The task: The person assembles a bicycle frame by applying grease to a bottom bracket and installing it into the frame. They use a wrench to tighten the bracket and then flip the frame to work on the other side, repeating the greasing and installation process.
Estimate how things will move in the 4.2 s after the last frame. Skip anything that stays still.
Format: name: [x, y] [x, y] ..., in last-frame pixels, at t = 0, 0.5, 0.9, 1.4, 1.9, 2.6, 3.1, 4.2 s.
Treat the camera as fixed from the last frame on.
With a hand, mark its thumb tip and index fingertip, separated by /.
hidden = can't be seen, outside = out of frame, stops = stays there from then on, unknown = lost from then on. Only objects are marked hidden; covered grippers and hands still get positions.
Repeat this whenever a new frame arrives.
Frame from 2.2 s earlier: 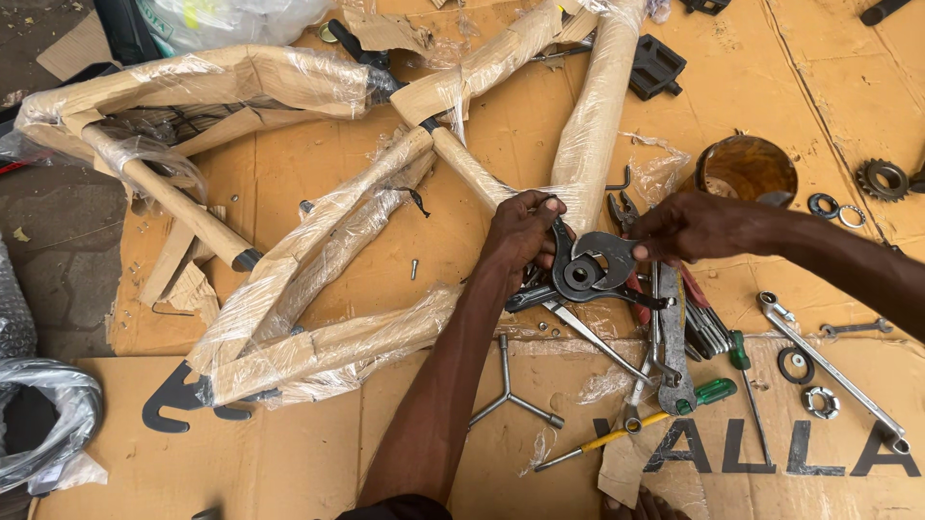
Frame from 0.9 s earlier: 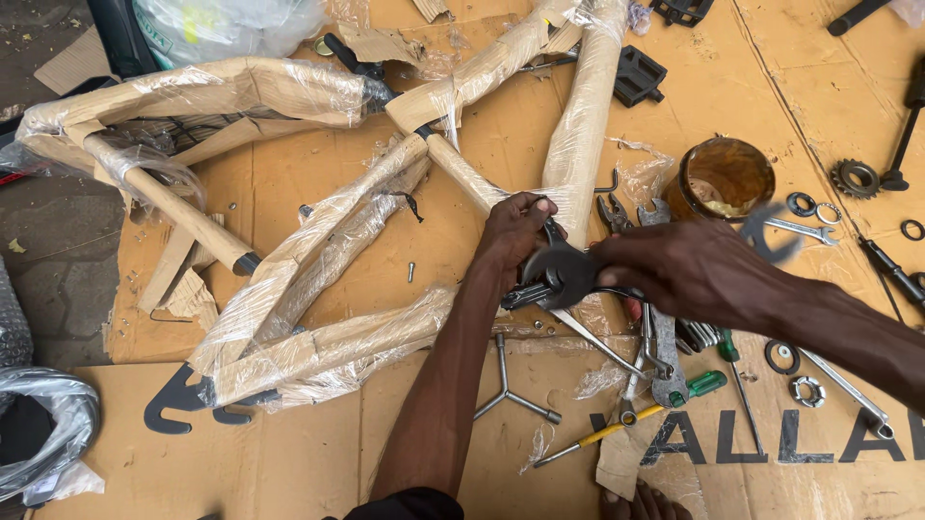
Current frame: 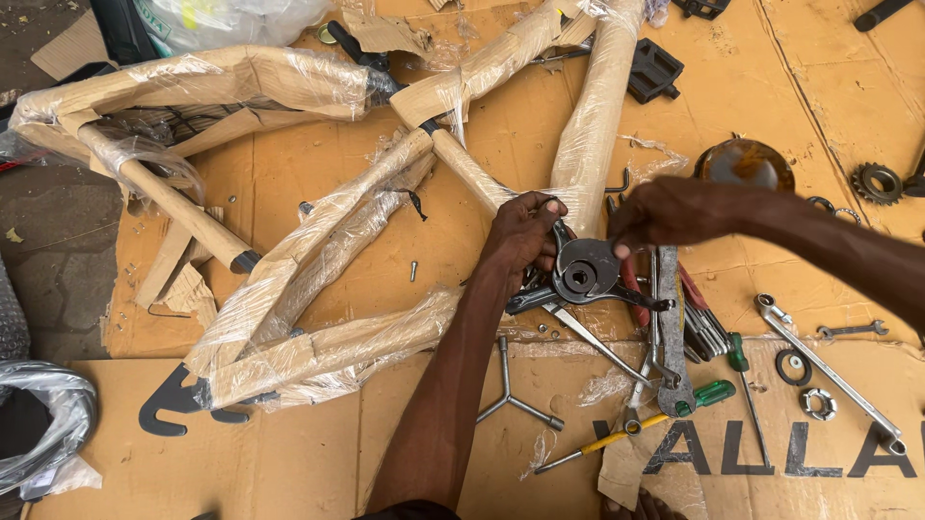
large black double-ended wrench: [658, 224] [558, 233] [681, 376] [658, 389] [685, 261] [705, 259] [599, 409] [623, 407]
right hand: [609, 255]/[618, 258] [591, 295]/[577, 289] [640, 315]/[630, 329] [614, 326]/[616, 343] [626, 271]/[631, 282] [645, 248]/[668, 263] [588, 333]/[587, 355] [595, 327]/[594, 338]

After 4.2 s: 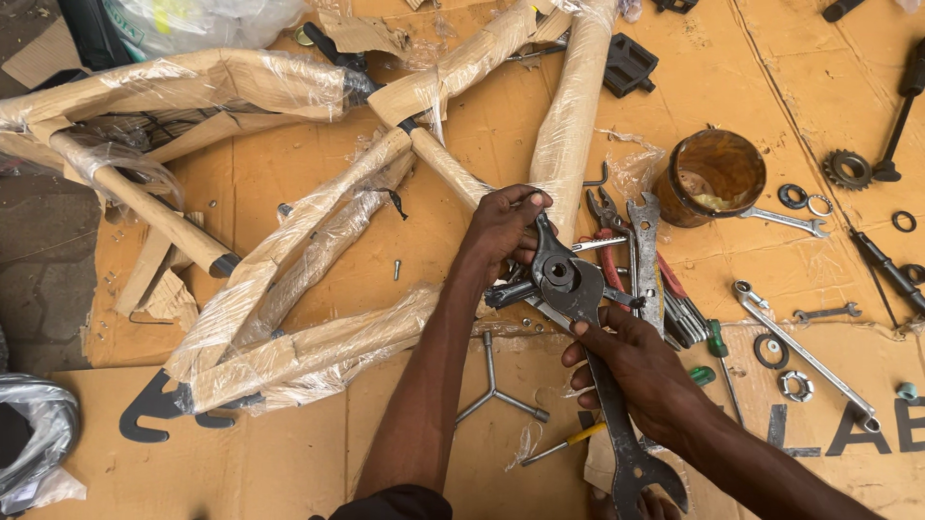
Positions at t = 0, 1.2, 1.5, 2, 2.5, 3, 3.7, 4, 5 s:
large black double-ended wrench: [607, 393] [651, 198] [557, 170] [675, 227] [663, 228] [517, 164] [636, 384] [679, 344] [546, 169]
left hand: [541, 194]/[551, 202] [543, 194]/[551, 203] [542, 200]/[550, 204] [542, 195]/[550, 206] [542, 193]/[549, 204] [550, 216]/[550, 204] [556, 195]/[551, 188] [558, 195]/[553, 189] [490, 144]/[540, 195]
right hand: [577, 316]/[577, 327] [592, 246]/[606, 251] [557, 246]/[569, 236] [616, 249]/[621, 261] [604, 247]/[617, 262] [542, 221]/[536, 204] [600, 319]/[597, 340] [610, 296]/[613, 319] [554, 211]/[558, 203]

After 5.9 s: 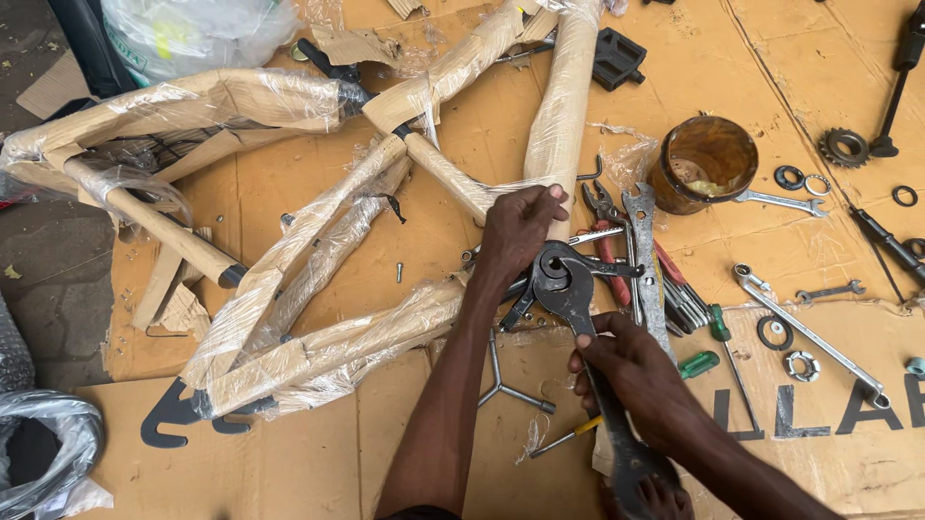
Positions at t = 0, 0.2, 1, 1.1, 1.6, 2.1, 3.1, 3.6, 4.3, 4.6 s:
large black double-ended wrench: [604, 390] [588, 389] [571, 393] [585, 390] [617, 360] [540, 182] [589, 387] [579, 379] [581, 382] [597, 374]
left hand: [557, 188]/[560, 200] [540, 185]/[532, 187] [503, 207]/[433, 194] [502, 206]/[432, 192] [504, 204]/[435, 191] [474, 196]/[449, 187] [508, 187]/[489, 186] [530, 198]/[528, 200] [543, 200]/[530, 199] [539, 198]/[534, 199]
right hand: [581, 340]/[577, 338] [573, 333]/[571, 336] [564, 341]/[559, 351] [571, 341]/[565, 351] [586, 321]/[586, 331] [546, 223]/[543, 217] [573, 325]/[569, 343] [564, 317]/[558, 338] [567, 317]/[556, 342] [575, 314]/[574, 346]

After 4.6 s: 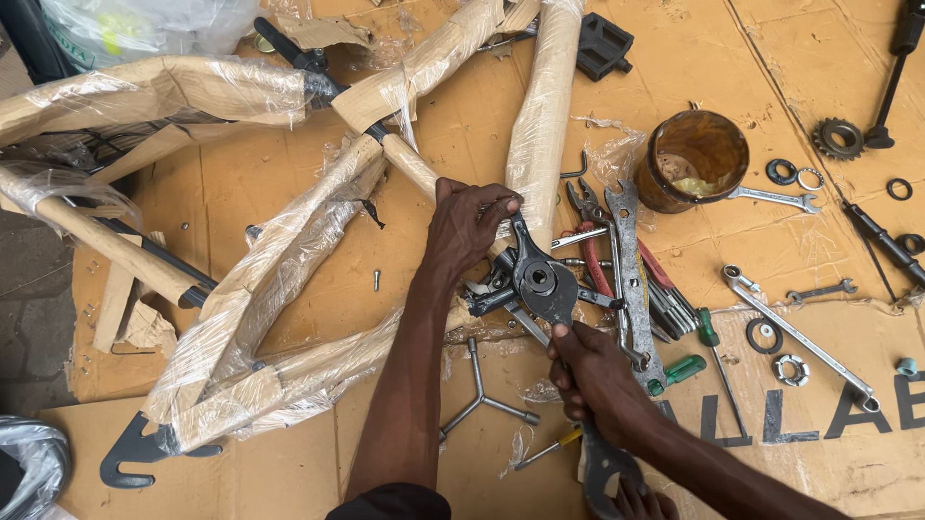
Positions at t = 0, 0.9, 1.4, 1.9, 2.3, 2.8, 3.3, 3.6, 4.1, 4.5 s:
large black double-ended wrench: [581, 387] [615, 357] [702, 297] [702, 283] [678, 341] [664, 326] [647, 298] [637, 291] [628, 265] [620, 256]
left hand: [520, 202]/[517, 203] [518, 205]/[511, 208] [517, 200]/[507, 198] [535, 198]/[491, 207] [529, 201]/[489, 208] [519, 196]/[495, 207] [490, 193]/[477, 195] [465, 185]/[402, 191] [458, 186]/[430, 194] [458, 192]/[429, 198]
right hand: [558, 325]/[557, 358] [577, 312]/[587, 348] [680, 274]/[671, 282] [682, 237]/[671, 263] [656, 299]/[648, 331] [629, 333]/[626, 281] [636, 306]/[590, 265] [619, 306]/[586, 271] [611, 270]/[609, 264] [606, 261]/[600, 251]

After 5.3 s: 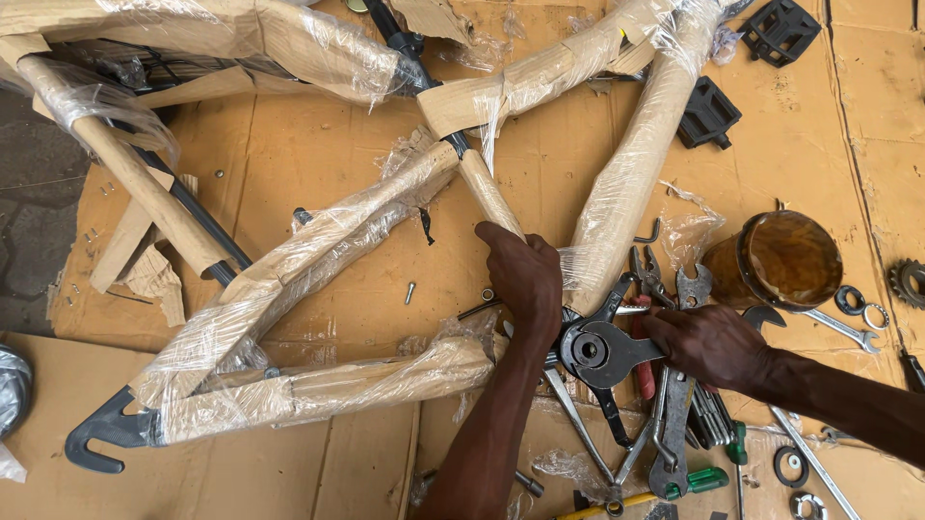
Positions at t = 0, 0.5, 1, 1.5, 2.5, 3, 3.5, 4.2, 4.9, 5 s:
large black double-ended wrench: [682, 342] [677, 323] outside outside outside outside outside outside [730, 451] [732, 445]
bicycle frame wrapped in cardboard and plastic: [470, 163] [455, 161] [483, 192] [462, 181] [465, 186] [471, 185] [472, 186] [473, 186] [462, 165] [465, 170]
black three-armed crank spider: [588, 350] [588, 350] [588, 350] [590, 347] [596, 347] [602, 355] [606, 366] [599, 364] [593, 358] [593, 358]
left hand: [531, 238]/[504, 237] [522, 223]/[491, 228] [613, 265]/[586, 276] [637, 390]/[543, 296] [639, 396]/[557, 297] [650, 406]/[560, 298] [643, 397]/[559, 298] [613, 407]/[573, 300] [542, 241]/[505, 251] [534, 223]/[504, 237]
right hand: [660, 342]/[648, 328] [660, 324]/[647, 304] [696, 494]/[730, 490] [594, 292]/[613, 294] [643, 261]/[633, 279] [649, 270]/[642, 279] [681, 361]/[672, 362] outside/[719, 498] [668, 419]/[652, 361] [667, 414]/[650, 352]

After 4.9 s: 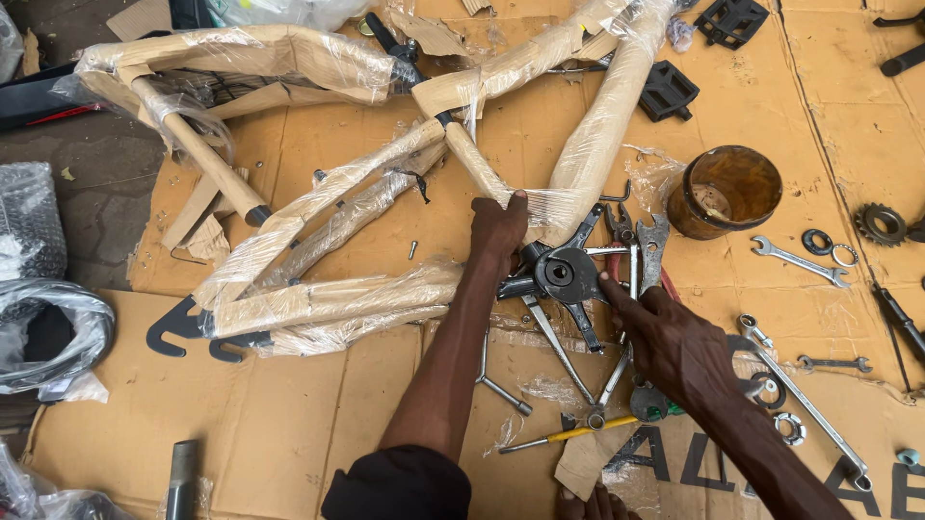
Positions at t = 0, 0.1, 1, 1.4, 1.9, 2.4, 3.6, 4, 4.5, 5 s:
large black double-ended wrench: [658, 318] [660, 314] [652, 318] [643, 299] [651, 237] [710, 308] [663, 281] [663, 281] hidden hidden
bicycle frame wrapped in cardboard and plastic: [454, 136] [458, 141] [458, 138] [457, 132] [455, 142] [461, 139] [457, 148] [476, 135] [580, 117] outside
black three-armed crank spider: [558, 273] [558, 273] [558, 273] [558, 273] [558, 273] [558, 273] [558, 273] [553, 288] [605, 348] [857, 334]
left hand: [521, 194]/[494, 210] [516, 181]/[494, 200] [510, 180]/[484, 187] [510, 183]/[486, 190] [513, 197]/[482, 194] [512, 188]/[485, 191] [478, 135]/[474, 157] [487, 116]/[493, 132] [618, 101]/[613, 126] outside
right hand: [626, 322]/[610, 275] [626, 321]/[608, 268] [642, 342]/[615, 282] [643, 323]/[607, 269] [655, 249]/[626, 217] [671, 306]/[702, 290] [738, 107]/[794, 100] [621, 125]/[604, 142] [799, 151]/[779, 147] outside

